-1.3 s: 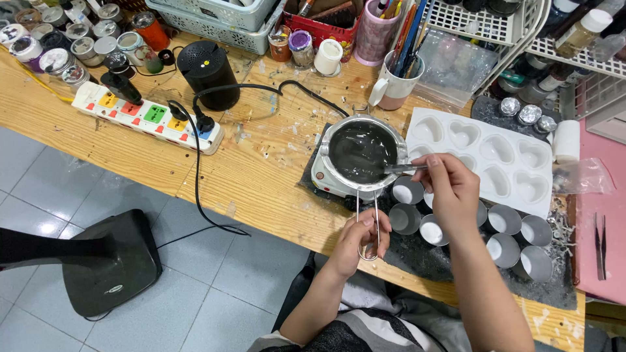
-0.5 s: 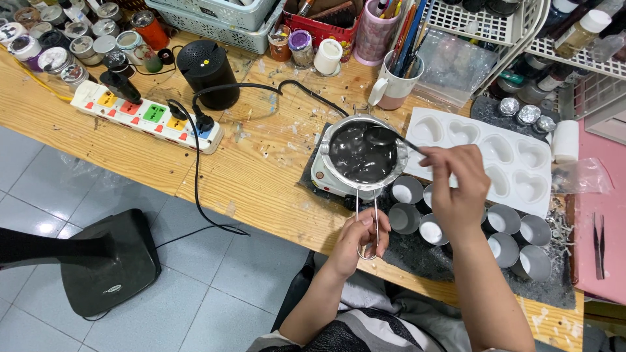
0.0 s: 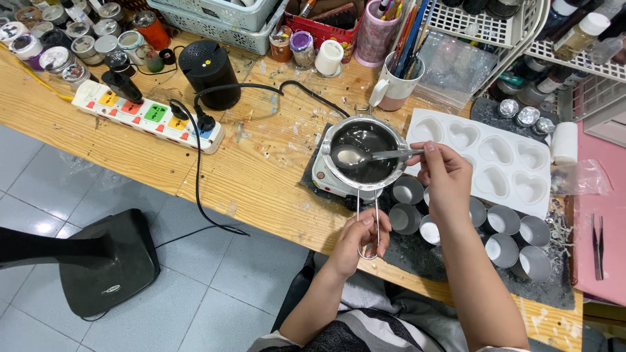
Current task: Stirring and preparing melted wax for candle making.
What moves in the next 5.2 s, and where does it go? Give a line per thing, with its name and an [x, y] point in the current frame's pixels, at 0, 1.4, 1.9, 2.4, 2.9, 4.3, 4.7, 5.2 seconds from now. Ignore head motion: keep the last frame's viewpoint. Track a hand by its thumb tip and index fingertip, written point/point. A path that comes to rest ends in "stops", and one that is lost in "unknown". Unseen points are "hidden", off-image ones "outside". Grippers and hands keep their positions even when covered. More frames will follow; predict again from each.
metal spoon: [383, 155] [403, 146] [387, 158] [404, 150] [389, 168] [408, 153] [399, 160] [400, 152]
right hand: [430, 144]/[413, 145] [428, 156]/[421, 153] [402, 152]/[394, 151] [423, 156]/[418, 154] [440, 157]/[423, 161] [457, 156]/[444, 155] [420, 159]/[410, 155] [452, 152]/[436, 151]

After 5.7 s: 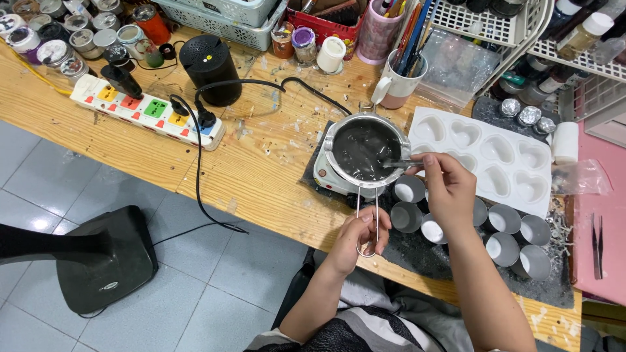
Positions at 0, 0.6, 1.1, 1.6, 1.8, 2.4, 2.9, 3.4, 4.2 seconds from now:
metal spoon: [402, 163] [401, 144] [390, 167] [402, 152] [397, 158] [406, 141] [404, 167] [406, 149] [390, 170]
left hand: [367, 214]/[385, 226] [366, 214]/[384, 227] [364, 215]/[383, 227] [365, 213]/[384, 224] [365, 212]/[382, 223] [366, 214]/[384, 225] [367, 214]/[385, 226] [342, 204]/[366, 222] [300, 202]/[314, 202]
right hand: [426, 157]/[415, 158] [421, 153]/[415, 149] [405, 165]/[403, 163] [421, 149]/[412, 149] [427, 147]/[412, 150] [431, 152]/[425, 149] [436, 158]/[419, 161] [455, 149]/[439, 148] [405, 169]/[404, 166]

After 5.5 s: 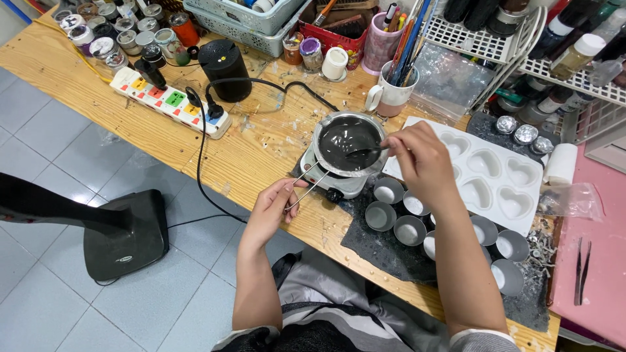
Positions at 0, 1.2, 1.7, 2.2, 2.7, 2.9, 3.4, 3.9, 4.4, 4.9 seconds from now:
metal spoon: [372, 150] [387, 135] [381, 144] [369, 138] [370, 143] [371, 145] [374, 156] [381, 153] [379, 144] [384, 142]
left hand: [290, 185]/[305, 186] [316, 213]/[332, 208] [341, 223]/[357, 218] [362, 226]/[376, 221] [352, 217]/[329, 194] [345, 206]/[331, 193] [339, 197]/[332, 202] [345, 203]/[332, 197] [345, 198]/[332, 209] [339, 210]/[332, 211]
right hand: [390, 141]/[387, 145] [400, 135]/[396, 135] [413, 126]/[397, 134] [383, 146]/[380, 139] [385, 151]/[382, 144] [381, 157]/[381, 149] [379, 172]/[381, 165] [387, 166]/[388, 157] [388, 163]/[384, 151] [393, 154]/[393, 146]

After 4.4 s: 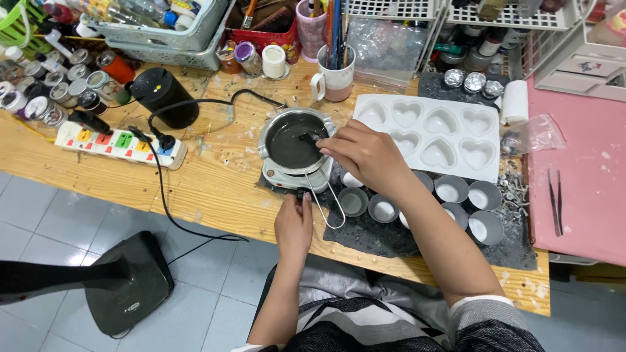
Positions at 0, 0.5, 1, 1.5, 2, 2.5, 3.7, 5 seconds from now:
metal spoon: [313, 139] [317, 135] [326, 141] [300, 147] [329, 125] [329, 124] [358, 147] [336, 159]
left hand: [309, 196]/[300, 210] [305, 210]/[301, 212] [329, 199]/[340, 191] [275, 195]/[299, 199] [260, 187]/[285, 194] [270, 190]/[295, 196] [276, 193]/[302, 191] [289, 197]/[316, 192]
right hand: [327, 155]/[320, 144] [329, 145]/[327, 137] [345, 121]/[336, 128] [309, 145]/[304, 140] [350, 111]/[348, 111] [357, 117]/[351, 119] [396, 167]/[390, 161] [373, 184]/[367, 181]

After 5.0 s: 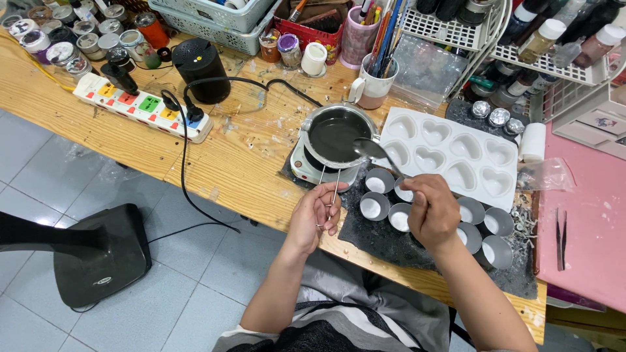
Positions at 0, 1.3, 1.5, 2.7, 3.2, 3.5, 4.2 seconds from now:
metal spoon: [384, 155] [401, 147] [390, 154] [385, 147] [375, 154] [383, 137] [400, 135]
left hand: [320, 186]/[346, 186] [328, 188]/[356, 187] stops
right hand: [417, 185]/[411, 182] [425, 174]/[420, 169] [416, 180]/[411, 175] [416, 174]/[408, 170] [398, 174]/[395, 170] [406, 158]/[400, 153] [427, 146]/[420, 144]

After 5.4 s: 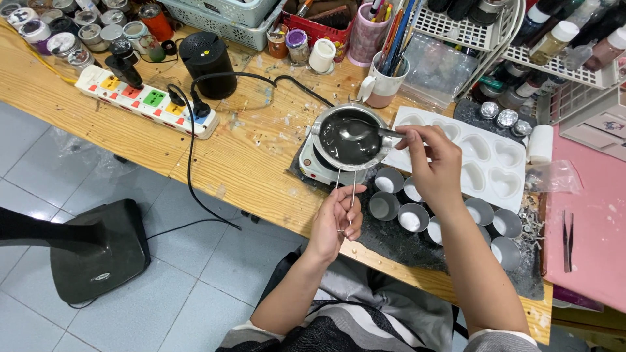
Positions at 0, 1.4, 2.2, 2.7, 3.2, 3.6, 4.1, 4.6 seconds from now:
metal spoon: [381, 132] [382, 120] [373, 124] [368, 125] [384, 121] [386, 131] [386, 146] [381, 133]
left hand: [334, 189]/[364, 190] [283, 136]/[282, 136] [285, 135]/[285, 135] [285, 145]/[284, 146] [297, 186]/[309, 178] [328, 194]/[350, 197] [342, 192]/[358, 204] [350, 197]/[365, 206]
right hand: [408, 133]/[399, 128] [386, 121]/[387, 116] [343, 125]/[337, 118] [382, 119]/[377, 112] [427, 106]/[413, 109] [414, 135]/[407, 132] [403, 137]/[394, 135] [413, 136]/[401, 131]

